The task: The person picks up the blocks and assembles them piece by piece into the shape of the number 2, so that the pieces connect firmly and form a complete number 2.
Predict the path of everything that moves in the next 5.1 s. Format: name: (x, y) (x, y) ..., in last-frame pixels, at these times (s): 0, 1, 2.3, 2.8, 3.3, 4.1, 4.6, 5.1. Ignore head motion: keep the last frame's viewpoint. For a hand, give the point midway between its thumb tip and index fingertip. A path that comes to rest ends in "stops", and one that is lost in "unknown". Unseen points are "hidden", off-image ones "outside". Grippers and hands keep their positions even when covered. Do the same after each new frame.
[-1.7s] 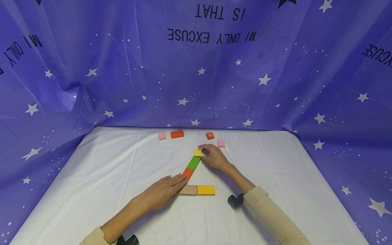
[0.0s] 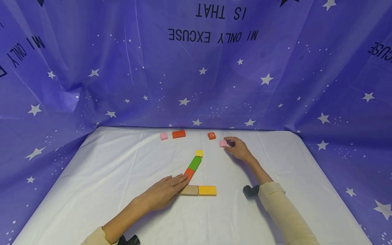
small pink block: (223, 143) (223, 144) (204, 143) (200, 145) stops
right hand: (224, 144) (224, 145) (205, 144) (200, 146) stops

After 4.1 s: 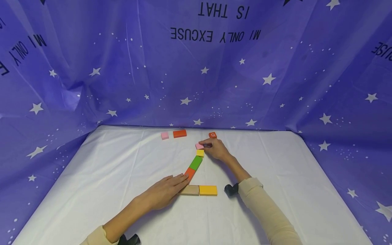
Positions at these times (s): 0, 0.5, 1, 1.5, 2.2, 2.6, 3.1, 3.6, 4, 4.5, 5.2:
right hand: (200, 146) (200, 146) (201, 145) (209, 138) stops

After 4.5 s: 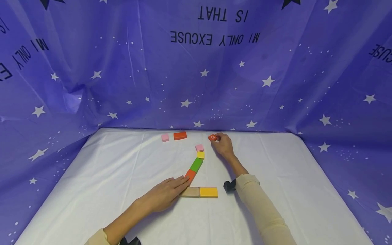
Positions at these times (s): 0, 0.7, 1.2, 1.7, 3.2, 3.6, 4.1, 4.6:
small red letter block: (213, 137) (210, 138) (205, 139) (200, 139) (197, 141) stops
right hand: (213, 139) (212, 138) (207, 139) (202, 139) (198, 141) stops

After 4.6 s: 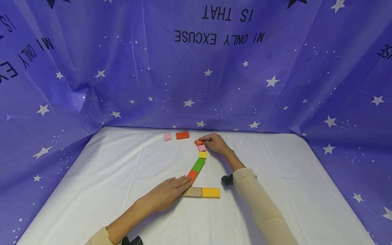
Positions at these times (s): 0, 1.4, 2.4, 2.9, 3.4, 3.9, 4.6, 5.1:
left hand: (186, 190) (185, 189) (186, 189) (184, 163) (180, 137) (180, 133) stops

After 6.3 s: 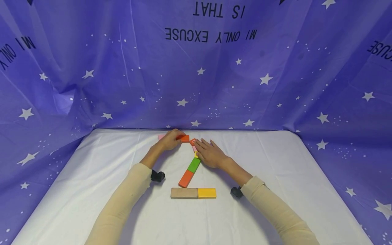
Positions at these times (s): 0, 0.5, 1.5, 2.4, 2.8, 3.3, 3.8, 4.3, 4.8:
small pink block: (161, 137) (161, 137) hidden (162, 137) (162, 137) (163, 137) (167, 138) (171, 139) (173, 138)
left hand: (182, 138) (182, 138) (179, 136) (160, 137) (160, 137) (161, 138) (165, 139) (169, 139) (171, 139)

